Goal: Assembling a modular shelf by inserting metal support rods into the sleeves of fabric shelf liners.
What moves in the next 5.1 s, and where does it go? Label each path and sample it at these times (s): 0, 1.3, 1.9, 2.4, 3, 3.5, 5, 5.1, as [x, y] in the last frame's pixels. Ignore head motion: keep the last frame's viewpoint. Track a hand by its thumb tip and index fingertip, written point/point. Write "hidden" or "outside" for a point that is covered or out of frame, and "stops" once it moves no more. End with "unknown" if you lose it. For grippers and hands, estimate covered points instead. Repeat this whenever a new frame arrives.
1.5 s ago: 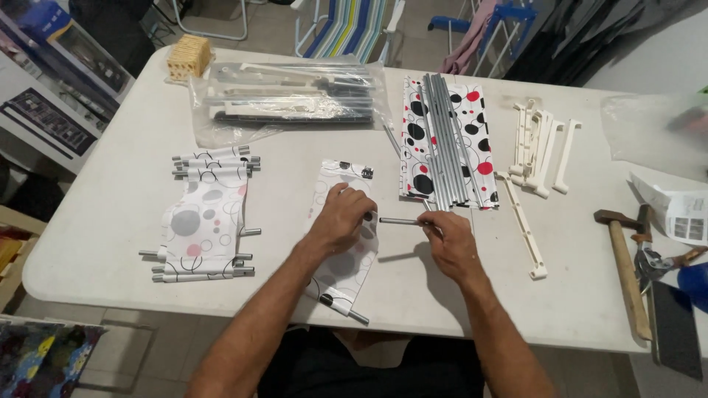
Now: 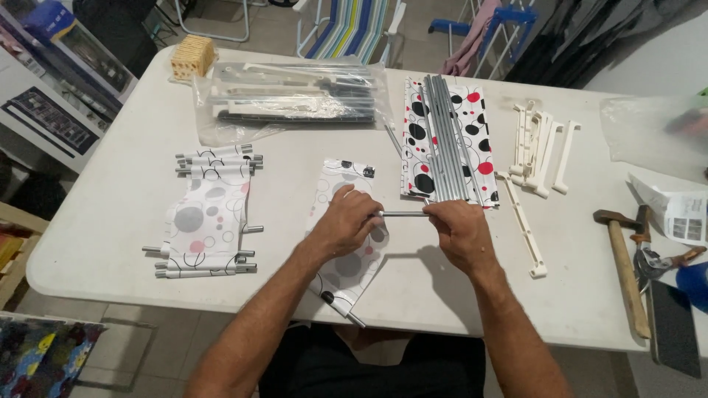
small circle-patterned fabric liner: [350, 265] [341, 260] [336, 250] [326, 246] [287, 248] [210, 213] stops
short metal rod: [413, 214] [353, 227] [353, 204] [347, 201] [308, 182] [230, 166] stops
left hand: [381, 218]/[380, 213] [323, 266]/[325, 259] [307, 302]/[316, 295] [358, 317]/[346, 297] [288, 315]/[287, 309] [257, 286]/[264, 276] [404, 336]/[410, 304] [405, 330]/[410, 306]
right hand: [431, 215]/[422, 211] [377, 222]/[381, 205] [376, 212]/[375, 207] [366, 208]/[367, 215] [333, 191]/[332, 184] [278, 241]/[278, 226] [378, 262]/[375, 253] [371, 271]/[366, 252]

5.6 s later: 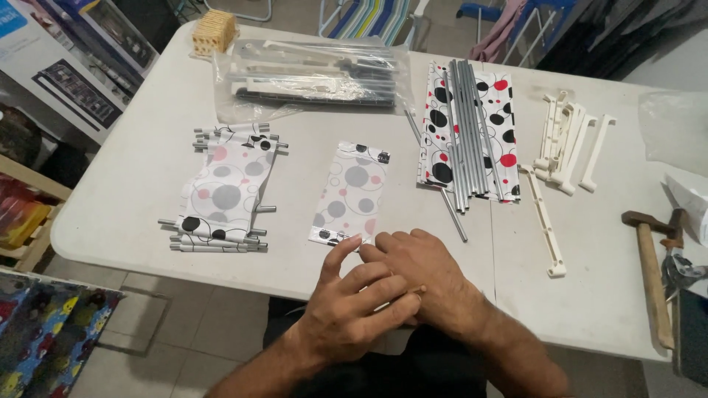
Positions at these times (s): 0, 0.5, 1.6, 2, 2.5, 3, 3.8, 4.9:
left hand: [410, 297]/[416, 298] [408, 309]/[413, 315] [405, 334]/[408, 304] [418, 325]/[412, 312] [414, 325]/[414, 314] [412, 320]/[412, 314] [409, 318]/[415, 318] [405, 307]/[405, 318]
right hand: [386, 298]/[373, 262] [380, 320]/[374, 310] [362, 319]/[364, 304] [372, 335]/[355, 299] [376, 339]/[359, 303] [379, 334]/[370, 317] [376, 330]/[373, 315] [366, 326]/[365, 317]

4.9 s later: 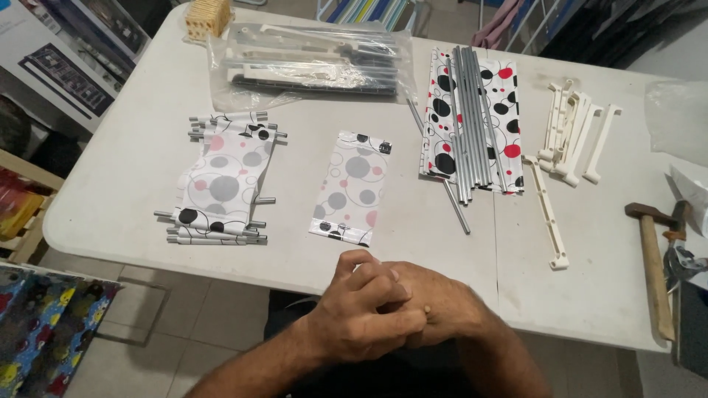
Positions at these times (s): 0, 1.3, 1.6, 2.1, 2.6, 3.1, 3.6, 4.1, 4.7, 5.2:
short metal rod: hidden hidden [468, 176] [470, 182] [478, 183] [435, 214] [462, 217] [473, 197] [474, 177] [494, 233]
short metal rod: hidden hidden hidden hidden hidden hidden hidden hidden [498, 180] [461, 245]
long metal rod: [436, 166] [436, 166] [436, 166] [436, 166] [436, 166] [427, 161] [431, 179] [462, 161] [458, 149] [458, 149]
left hand: [408, 304]/[407, 315] [357, 258]/[358, 251] [358, 258]/[358, 250] [358, 259]/[358, 250] [358, 260]/[358, 251] [358, 259]/[358, 251] [359, 259]/[359, 250] [358, 260]/[358, 251] [358, 260]/[358, 251] [364, 259]/[367, 250]
right hand: [367, 322]/[366, 313] [459, 185]/[470, 184] [469, 198]/[478, 205] [480, 204]/[484, 205] [489, 201]/[486, 190] [441, 226]/[445, 232] [448, 239]/[447, 247] [472, 212]/[472, 218] [486, 196]/[494, 188] [479, 250]/[474, 243]

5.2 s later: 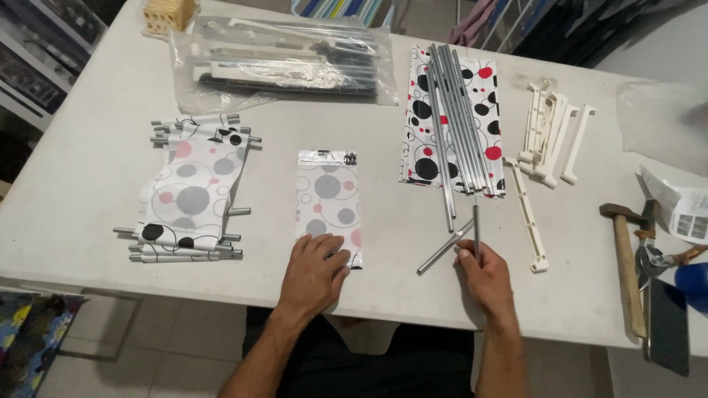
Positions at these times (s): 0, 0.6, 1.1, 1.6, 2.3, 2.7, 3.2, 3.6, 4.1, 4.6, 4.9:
small circle-patterned fabric liner: [329, 208] [322, 209] [320, 208] [320, 209] [321, 210] [329, 210] [329, 212] [336, 226] [329, 254] stops
short metal rod: [477, 234] [444, 259] [414, 258] [377, 262] [395, 247] [367, 262] [391, 235] [402, 209] [412, 197] [400, 207] [401, 203]
short metal rod: [445, 248] [451, 266] [398, 261] [365, 261] [364, 263] [330, 276] [320, 276] [310, 285] stops
left hand: [348, 267]/[350, 257] [340, 260]/[338, 257] [338, 258]/[336, 255] [339, 261]/[338, 258] [342, 266]/[343, 260] [344, 267]/[345, 265] [352, 275]/[345, 267] [348, 168]/[354, 161] [361, 200]/[366, 202] [362, 200]/[369, 196] [360, 201]/[370, 197]
right hand: [463, 252]/[458, 244] [464, 277]/[449, 264] [424, 266]/[413, 259] [395, 264]/[386, 261] [406, 261]/[402, 251] [380, 273]/[370, 262] [387, 251]/[388, 247] [410, 220]/[391, 225] [419, 204]/[407, 203] [412, 209]/[406, 206] [411, 207]/[406, 203]

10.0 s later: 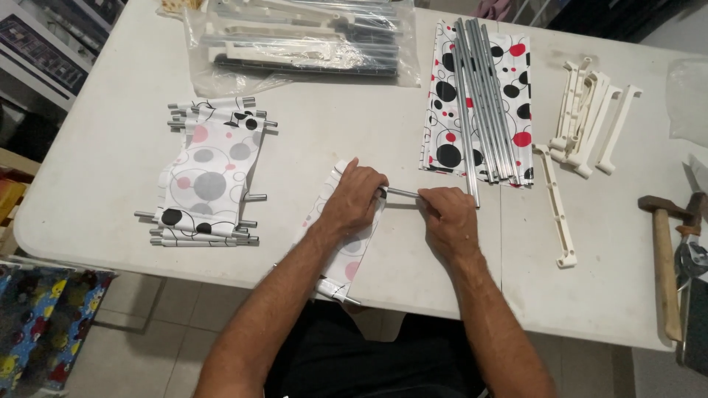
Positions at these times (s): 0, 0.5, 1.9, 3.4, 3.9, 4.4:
small circle-patterned fabric liner: [342, 242] [342, 242] [359, 246] [202, 207] stops
short metal rod: [414, 195] [404, 197] [390, 186] [222, 146] stops
left hand: [381, 190]/[386, 186] [388, 190]/[397, 187] [408, 200]/[410, 192] unknown
right hand: [424, 199]/[417, 194] [419, 207]/[417, 203] [417, 204]/[416, 183] [366, 185]/[367, 171] [377, 189]/[376, 176] [377, 189]/[377, 175]

